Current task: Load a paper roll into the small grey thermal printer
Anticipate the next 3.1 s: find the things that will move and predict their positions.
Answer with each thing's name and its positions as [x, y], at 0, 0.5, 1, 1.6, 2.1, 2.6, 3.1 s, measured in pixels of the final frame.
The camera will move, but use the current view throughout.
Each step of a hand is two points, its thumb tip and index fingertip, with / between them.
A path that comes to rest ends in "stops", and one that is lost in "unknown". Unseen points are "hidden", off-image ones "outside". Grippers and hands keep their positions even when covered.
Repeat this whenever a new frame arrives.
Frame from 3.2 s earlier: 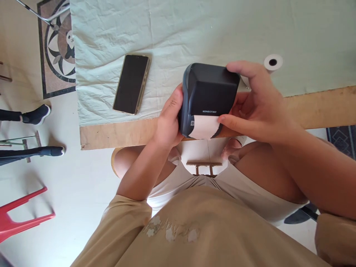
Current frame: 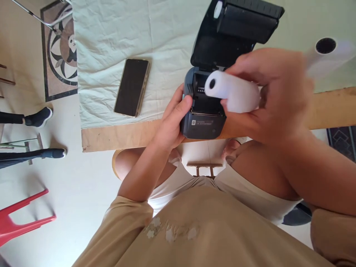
white paper roll with narrow core: [230, 90] [223, 87] [209, 95] [208, 105] [205, 122] [204, 127] [204, 129]
left hand: [190, 85]/[201, 86] [180, 93]/[195, 87] [178, 93]/[195, 88] [196, 121]/[186, 73] [194, 130]/[181, 71] [190, 103]/[194, 82] [173, 79]/[198, 87]
right hand: [213, 102]/[219, 80] [217, 96]/[231, 93] [215, 97]/[223, 103] [256, 46]/[251, 3] [214, 109]/[215, 99] [214, 117]/[206, 69] [214, 123]/[213, 76]

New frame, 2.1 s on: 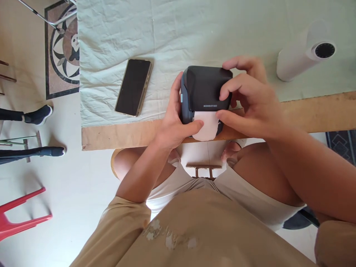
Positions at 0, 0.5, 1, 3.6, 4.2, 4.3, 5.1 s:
white paper roll with wide black core: [303, 58] [303, 58] [303, 58] [332, 52] [271, 77] [256, 84] [252, 86]
white paper roll with narrow core: [205, 124] [204, 129] [204, 131] [259, 76] stops
left hand: [194, 132]/[183, 73] [191, 105]/[195, 85] [174, 82]/[199, 90] [181, 81]/[203, 90] [183, 83]/[199, 90] [183, 83]/[199, 90] [189, 90]/[198, 91]
right hand: [214, 112]/[216, 101] [214, 119]/[207, 73] [214, 125]/[213, 79] [325, 46]/[316, 29] unknown

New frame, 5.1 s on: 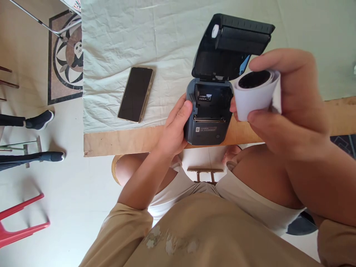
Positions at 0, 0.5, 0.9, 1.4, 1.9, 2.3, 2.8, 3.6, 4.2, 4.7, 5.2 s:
white paper roll with wide black core: hidden [225, 101] [211, 115] [215, 117] [217, 137] [217, 147] [218, 140] [215, 115] [236, 111] [339, 55] [310, 76]
left hand: [193, 97]/[201, 99] [194, 99]/[202, 97] [196, 105]/[201, 96] [209, 119]/[197, 92] [206, 121]/[196, 91] [209, 105]/[202, 99] [184, 92]/[199, 96] [175, 92]/[202, 98] [191, 109]/[203, 95] [195, 101]/[204, 97] [193, 106]/[203, 99]
right hand: [240, 115]/[244, 69] [230, 109]/[227, 104] [219, 122]/[222, 130] [256, 82]/[271, 2] [223, 108]/[222, 91] [217, 126]/[213, 84] [216, 121]/[215, 81] [241, 95]/[242, 89] [233, 116]/[243, 88] [299, 75]/[316, 50] [252, 100]/[268, 61]

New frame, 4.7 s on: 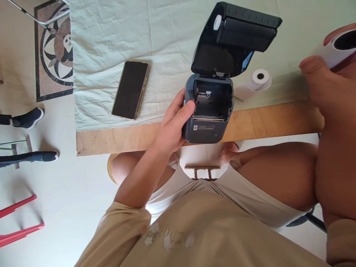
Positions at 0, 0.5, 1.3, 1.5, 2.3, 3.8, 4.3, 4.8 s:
white paper roll with wide black core: [334, 50] [308, 70] stops
white paper roll with narrow core: [254, 83] [254, 83] [300, 55] [274, 72] [209, 113] [207, 133] [208, 133] [206, 134]
left hand: [191, 96]/[201, 93] [189, 101]/[200, 95] [188, 99]/[199, 96] [189, 94]/[198, 95] [200, 119]/[192, 83] [199, 114]/[197, 89] [169, 96]/[199, 91] [162, 99]/[198, 88]
right hand: [294, 72]/[311, 46] [249, 97]/[265, 56] [260, 79]/[280, 24] unknown

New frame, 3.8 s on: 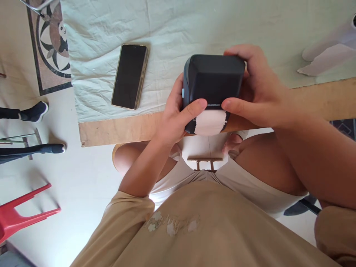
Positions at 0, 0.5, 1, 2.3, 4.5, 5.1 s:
white paper roll with wide black core: [333, 46] [333, 46] [333, 46] hidden [225, 86] [215, 102]
white paper roll with narrow core: [210, 122] [211, 121] [208, 123] outside hidden [275, 57]
left hand: [201, 100]/[200, 74] [169, 80]/[202, 75] [160, 83]/[200, 71] [195, 88]/[205, 74] [190, 81]/[202, 76] [195, 99]/[201, 76]
right hand: [220, 108]/[217, 59] [223, 104]/[222, 55] [217, 114]/[219, 63] outside/[291, 26] [224, 95]/[221, 72] [217, 115]/[223, 123]

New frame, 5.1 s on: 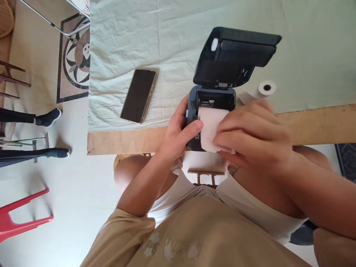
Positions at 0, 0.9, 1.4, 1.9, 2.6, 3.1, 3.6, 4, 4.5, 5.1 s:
white paper roll with wide black core: [214, 122] [214, 138] [208, 141] [206, 139] [219, 110] [220, 110] outside [309, 70] stops
white paper roll with narrow core: [261, 91] [261, 91] [261, 91] [261, 91] [261, 91] [261, 91] [261, 91] [261, 91] [267, 78] [229, 99]
left hand: [196, 120]/[202, 98] [208, 134]/[197, 91] [201, 119]/[202, 95] [174, 97]/[198, 100] [195, 110]/[207, 91] [197, 108]/[207, 92] [201, 110]/[208, 91] [202, 106]/[210, 91] [202, 109]/[209, 92] [201, 112]/[208, 93]
right hand: [215, 135]/[221, 143] [223, 119]/[223, 121] [216, 118]/[211, 95] [216, 128]/[218, 98] [223, 107]/[216, 94] [224, 113]/[207, 90] [335, 46]/[348, 32] [291, 84]/[321, 34] [255, 95]/[272, 47] [231, 108]/[221, 95]

